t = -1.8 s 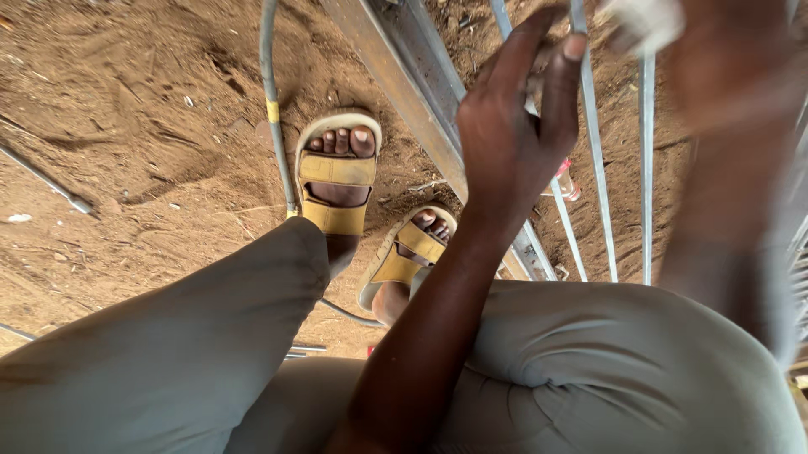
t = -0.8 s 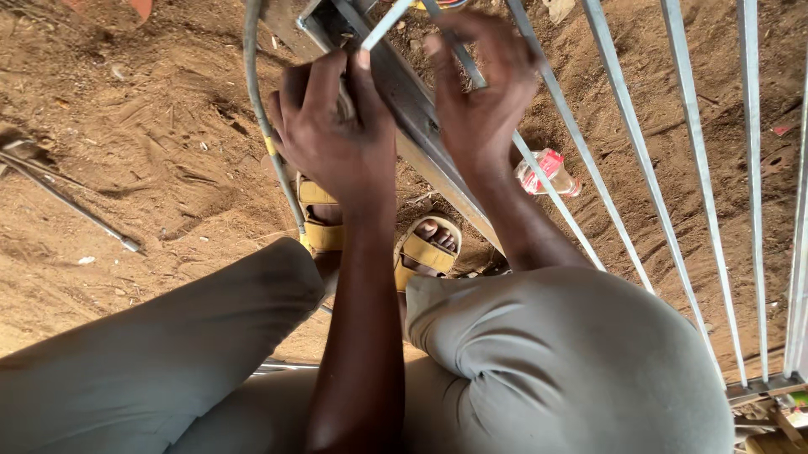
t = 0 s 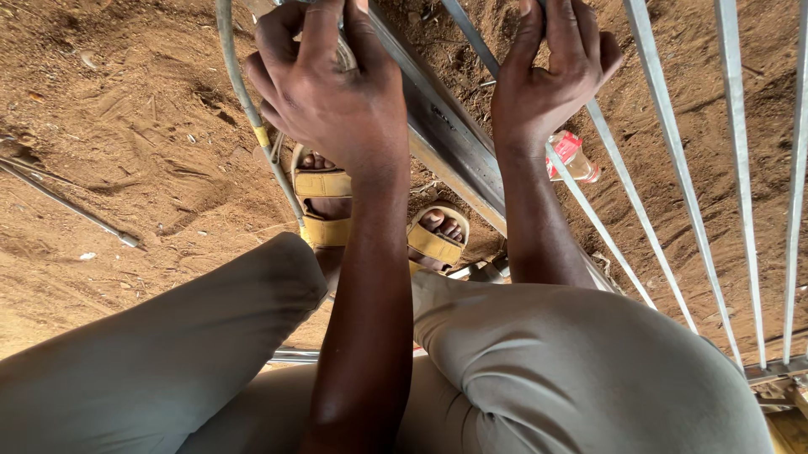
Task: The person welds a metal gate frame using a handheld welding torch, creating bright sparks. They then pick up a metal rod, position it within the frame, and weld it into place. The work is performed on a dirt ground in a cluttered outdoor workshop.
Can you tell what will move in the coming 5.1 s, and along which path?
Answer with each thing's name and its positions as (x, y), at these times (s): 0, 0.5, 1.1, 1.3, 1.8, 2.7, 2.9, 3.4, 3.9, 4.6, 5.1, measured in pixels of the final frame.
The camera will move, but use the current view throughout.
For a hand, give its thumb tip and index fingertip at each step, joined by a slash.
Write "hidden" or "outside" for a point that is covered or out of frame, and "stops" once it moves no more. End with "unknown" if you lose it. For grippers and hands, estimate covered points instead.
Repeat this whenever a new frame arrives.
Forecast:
small silver tape measure: (345, 53) (350, 57) (299, 117) (300, 109) (308, 107) (295, 99) (218, 102) (321, 190) (250, 425) outside (444, 384)
welding electrode holder with cable: hidden hidden hidden (501, 273) (501, 273) (501, 273) (501, 273) (501, 273) (498, 313) outside (709, 298)
left hand: (357, 1)/outside (362, 2)/outside (308, 60)/(302, 63) (309, 57)/(300, 57) (320, 56)/(312, 56) (308, 52)/(277, 39) (241, 57)/(175, 41) (368, 152)/(332, 134) (346, 368)/(285, 342) (290, 447)/(265, 407) (487, 380)/(441, 276)
right hand: (541, 2)/outside (535, 3)/outside (490, 24)/outside (477, 29)/(488, 6) (470, 33)/outside (470, 37)/(484, 5) (492, 58)/(506, 28) (457, 332)/(456, 331) (429, 280)/(446, 280) (429, 426)/(482, 393) (448, 260)/(527, 185)

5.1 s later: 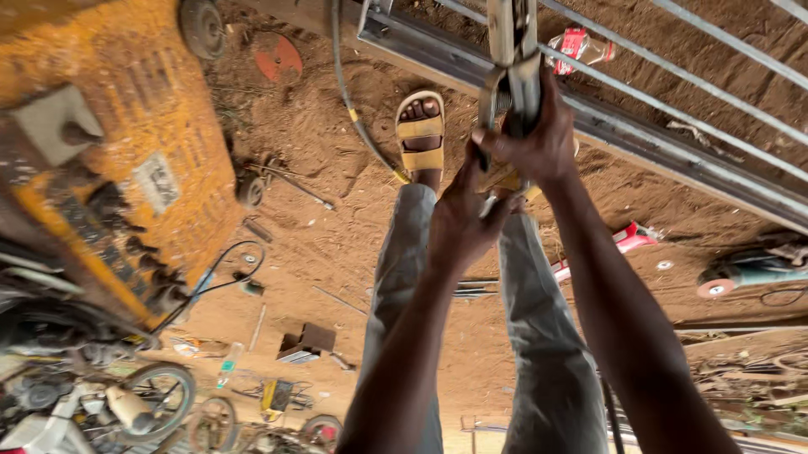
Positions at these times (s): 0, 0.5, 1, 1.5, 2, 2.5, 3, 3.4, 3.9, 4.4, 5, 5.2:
small silver tape measure: (487, 206) (517, 176) (516, 179) (514, 178) (512, 180) (512, 178) (510, 181) (509, 180) (507, 180) stops
welding electrode holder with cable: (515, 69) (513, 44) (518, 45) (520, 43) (521, 44) (526, 40) (529, 39) (529, 40) (528, 41) (546, 28) (536, 10) (538, 8)
left hand: (515, 198)/(469, 142) (538, 164)/(473, 114) (538, 166)/(478, 112) (538, 168)/(480, 111) (541, 168)/(481, 110) (543, 167)/(483, 109) (542, 169)/(485, 112) (540, 168)/(486, 110) (539, 167)/(487, 109) (534, 167)/(486, 104) (529, 170)/(492, 101) (529, 171)/(492, 102)
right hand: (477, 135)/(530, 73) (479, 94)/(519, 34) (479, 92)/(518, 23) (483, 88)/(518, 23) (483, 91)/(524, 21) (487, 89)/(522, 26) (489, 87)/(528, 21) (491, 86)/(521, 29) (491, 88)/(524, 26) (501, 69)/(538, 19) (497, 55)/(520, 12) (500, 50)/(524, 3)

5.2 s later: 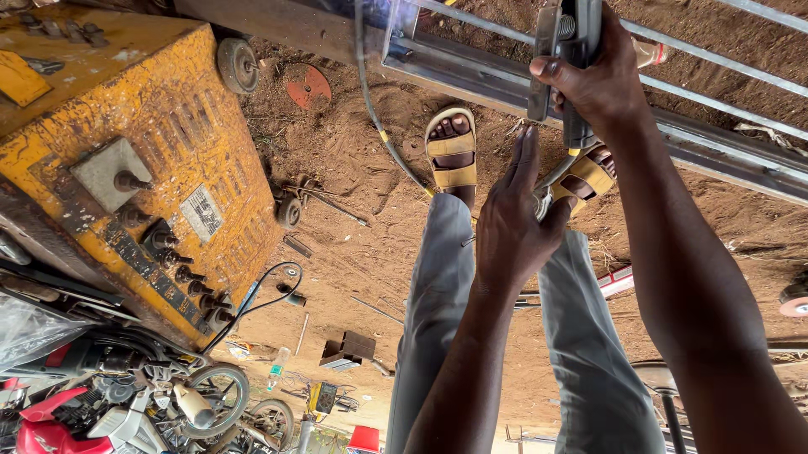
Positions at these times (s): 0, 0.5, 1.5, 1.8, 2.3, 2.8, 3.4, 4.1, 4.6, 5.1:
small silver tape measure: (542, 204) (540, 203) (537, 204) (537, 204) (535, 200) (534, 201) (532, 200) (398, 268) (179, 429) (229, 417)
welding electrode holder with cable: (573, 32) (577, 29) (575, 31) (574, 31) (568, 31) (566, 32) (558, 34) (601, 303) (653, 449) outside
left hand: (569, 197)/(526, 126) (570, 194)/(523, 124) (561, 195)/(520, 124) (561, 195)/(520, 124) (561, 194)/(518, 122) (562, 196)/(517, 125) (559, 194)/(513, 123) (416, 262)/(402, 228) (180, 412)/(165, 402) (267, 429)/(260, 417)
right hand: (534, 67)/(560, 13) (537, 65)/(560, 8) (536, 61)/(562, 19) (534, 63)/(556, 22) (528, 61)/(553, 18) (525, 66)/(551, 14) (516, 75)/(552, 15) (561, 302)/(589, 278) outside/(627, 409) unknown

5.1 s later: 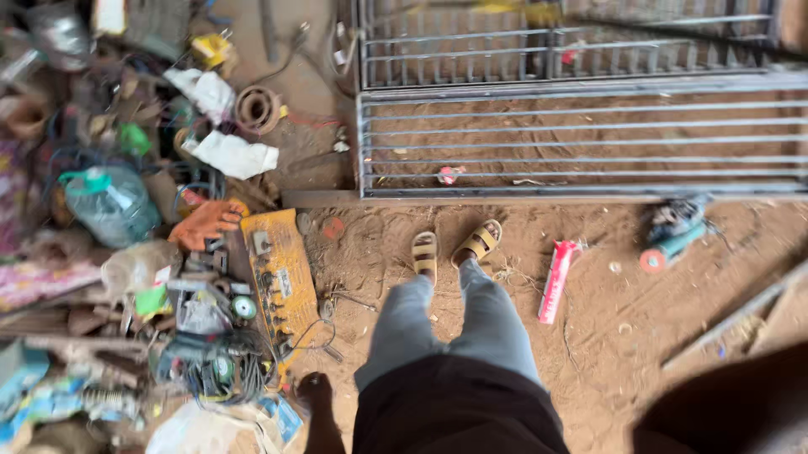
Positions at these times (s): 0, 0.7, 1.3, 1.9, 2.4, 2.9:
small silver tape measure: (309, 297) (353, 228) (472, 152) outside outside (753, 102)
welding electrode holder with cable: (603, 297) outside outside outside hidden hidden
left hand: (321, 361)/(316, 362) (376, 217)/(368, 228) (490, 154)/(474, 168) outside outside (747, 118)/(744, 107)

